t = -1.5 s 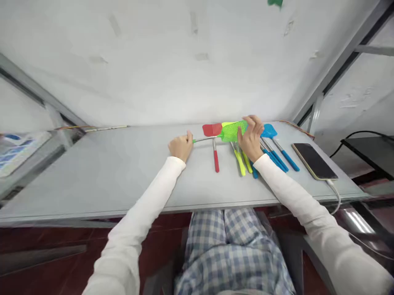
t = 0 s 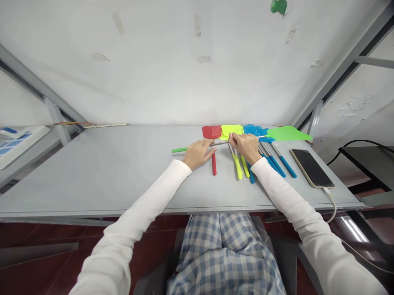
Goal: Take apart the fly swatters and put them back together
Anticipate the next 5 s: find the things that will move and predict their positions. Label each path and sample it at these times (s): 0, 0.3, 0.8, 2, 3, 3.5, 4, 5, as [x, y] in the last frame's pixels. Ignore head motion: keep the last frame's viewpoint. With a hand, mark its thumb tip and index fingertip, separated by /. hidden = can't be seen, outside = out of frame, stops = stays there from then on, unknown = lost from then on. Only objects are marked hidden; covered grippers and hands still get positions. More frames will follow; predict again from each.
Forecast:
green fly swatter: [241, 139] [234, 139] [231, 139] [218, 140] [218, 141] [216, 141] [195, 122] [205, 146]
left hand: [216, 149]/[213, 144] [192, 147]/[185, 149] [180, 144]/[175, 147] [151, 137]/[152, 146] [187, 136]/[186, 146] [194, 137]/[194, 147] [184, 131]/[191, 140] [205, 149]/[203, 157]
right hand: [231, 134]/[235, 143] [247, 130]/[252, 140] [251, 129]/[255, 139] [259, 127]/[259, 137] [234, 130]/[232, 135] [243, 122]/[245, 134] [235, 135]/[238, 135] [224, 146]/[223, 142]

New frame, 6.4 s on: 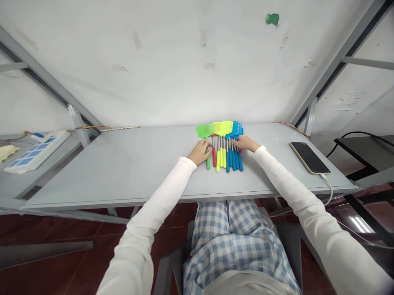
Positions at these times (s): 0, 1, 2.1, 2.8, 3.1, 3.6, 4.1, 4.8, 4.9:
green fly swatter: [207, 144] [175, 145] [131, 150] stops
bunch of colorful fly swatters: [225, 145] [196, 141] [150, 143] stops
blue fly swatter with telescopic metal rod: [239, 147] [210, 144] [165, 145] [175, 146] [182, 146] [224, 139] [231, 140] stops
blue fly swatter head: hidden hidden [176, 131] [187, 132] [193, 133] [241, 131] [250, 136] [247, 135] [247, 135]
blue handle grip: [241, 161] [213, 159] hidden hidden hidden [200, 144] [207, 145] [202, 145] [202, 145]
left hand: [211, 150]/[212, 147] [214, 153]/[208, 141] [164, 153]/[157, 149] [173, 154]/[168, 147] [180, 154]/[178, 146] [213, 143]/[218, 140] [232, 143]/[231, 141] [229, 142]/[227, 141] [229, 142]/[227, 140]
right hand: [232, 142]/[234, 147] [238, 137]/[234, 137] [236, 141]/[232, 138] [237, 141]/[232, 142] [237, 141]/[232, 141] [233, 141]/[228, 137] stops

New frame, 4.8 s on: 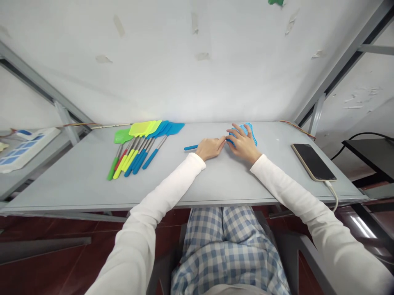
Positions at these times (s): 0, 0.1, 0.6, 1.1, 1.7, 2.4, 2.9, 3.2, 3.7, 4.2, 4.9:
blue fly swatter with telescopic metal rod: [222, 142] [222, 142] [222, 140] [226, 138] [212, 140] [215, 141] [218, 140] [220, 139] [231, 144] [234, 154] [227, 154]
blue fly swatter head: [244, 135] [244, 135] [247, 132] [245, 126] [232, 130] [237, 134] [242, 132] [245, 133] [245, 122] [240, 121] [232, 125]
blue handle grip: [192, 147] [192, 147] [193, 149] [190, 149] [185, 148] [187, 147] [191, 146] [191, 146] [216, 168] [223, 189] [217, 184]
left hand: [225, 143]/[223, 141] [225, 142]/[223, 140] [225, 142]/[225, 139] [228, 140]/[226, 139] [219, 142]/[218, 139] [219, 142]/[220, 140] [219, 142]/[224, 140] [222, 139]/[225, 139] [236, 140]/[234, 146] [237, 150]/[236, 151] [235, 135]/[234, 138]
right hand: [229, 142]/[226, 139] [229, 142]/[225, 139] [230, 136]/[229, 138] [232, 137]/[225, 131] [226, 144]/[220, 135] [224, 148]/[222, 138] [228, 139]/[226, 139] [230, 136]/[227, 135] [233, 133]/[232, 126] [241, 126]/[234, 116] [235, 130]/[227, 122]

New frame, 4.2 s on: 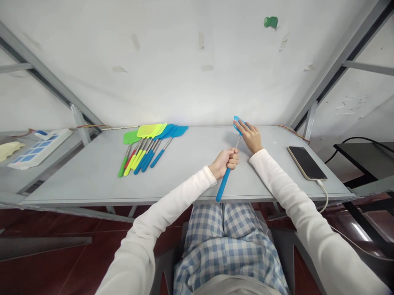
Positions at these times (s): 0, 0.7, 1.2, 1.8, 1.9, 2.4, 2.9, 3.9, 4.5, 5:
blue fly swatter with telescopic metal rod: [233, 154] [227, 155] [220, 166] [227, 161] [227, 161] [221, 145] [224, 138] [214, 144] [219, 151] [222, 139]
blue fly swatter head: [239, 125] [232, 128] [245, 130] [253, 133] [257, 134] stops
blue handle grip: [223, 185] [217, 182] [215, 192] [233, 179] [233, 180] [234, 162] [210, 143] [196, 143] [209, 151] [217, 145]
left hand: [235, 150]/[235, 151] [235, 137]/[234, 139] [230, 135]/[227, 141] [220, 135]/[220, 140] [220, 136]/[221, 139] [208, 127]/[211, 124] [214, 146]/[218, 139] [201, 135]/[201, 141] [217, 142]/[215, 146] [219, 142]/[219, 142]
right hand: [240, 129]/[233, 120] [234, 132]/[227, 125] [246, 131]/[241, 125] [260, 137]/[250, 135] [260, 135]/[251, 134] [219, 144]/[221, 150] [238, 127]/[230, 132] [235, 129]/[231, 135] [226, 135]/[223, 142] [233, 127]/[226, 132]

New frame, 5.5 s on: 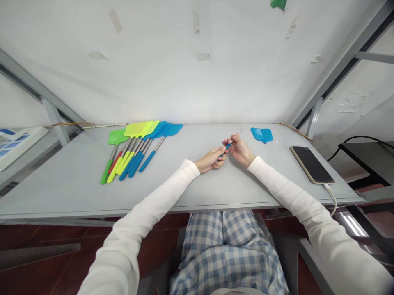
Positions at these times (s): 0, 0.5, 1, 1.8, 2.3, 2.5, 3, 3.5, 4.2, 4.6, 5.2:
blue fly swatter with telescopic metal rod: [230, 145] [237, 139] [260, 132] [226, 156] [218, 147] [220, 149] [226, 154] stops
blue handle grip: [223, 152] [224, 148] [219, 167] [208, 152] [233, 158] [250, 160] [261, 158] [276, 155] stops
blue fly swatter with telescopic metal rod: [159, 145] [159, 145] [159, 145] [159, 145] [159, 145] [159, 145] [159, 145] [161, 147] [215, 147] [214, 147] [210, 144]
blue fly swatter head: [173, 129] [173, 129] [173, 129] [173, 129] [173, 129] [173, 129] [173, 129] [177, 130] [239, 133] [238, 135] [231, 131]
left hand: [228, 146]/[227, 153] [228, 151]/[225, 153] [222, 159]/[216, 169] [212, 155]/[213, 144] [231, 152]/[231, 141] [224, 148]/[226, 151] [222, 149]/[224, 153] [169, 140]/[165, 136] [222, 145]/[221, 144] [220, 146]/[221, 149] [216, 143]/[217, 142]
right hand: [237, 126]/[235, 139] [245, 118]/[247, 130] [274, 103]/[274, 116] [223, 140]/[223, 143] [232, 137]/[232, 137] [232, 142]/[231, 141] [251, 145]/[245, 144] [268, 146]/[262, 146] [228, 146]/[220, 140] [228, 142]/[221, 144] [223, 146]/[220, 135]

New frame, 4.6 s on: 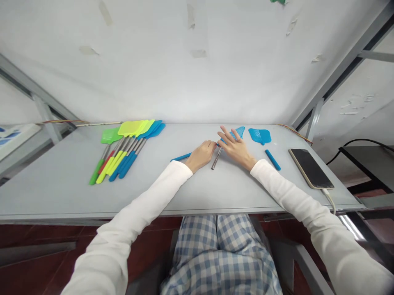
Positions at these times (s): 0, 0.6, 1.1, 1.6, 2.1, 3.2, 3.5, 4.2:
blue fly swatter with telescopic metal rod: [208, 148] [204, 145] [208, 147] [207, 147] [211, 146] [221, 176] [216, 173] [202, 202]
blue fly swatter head: [234, 136] [227, 132] [236, 140] [234, 141] [238, 139] [238, 130] [240, 126] [256, 124]
left hand: [215, 148]/[216, 150] [211, 144]/[212, 143] [214, 147]/[216, 148] [212, 147]/[214, 148] [214, 147]/[218, 150] [231, 162]/[223, 174] [225, 155]/[220, 165] [229, 154]/[219, 165]
right hand: [224, 144]/[216, 145] [218, 147]/[216, 136] [225, 143]/[221, 143] [218, 153]/[214, 141] [222, 148]/[221, 147] [237, 136]/[225, 131] [239, 133]/[227, 128] [257, 128]/[249, 121]

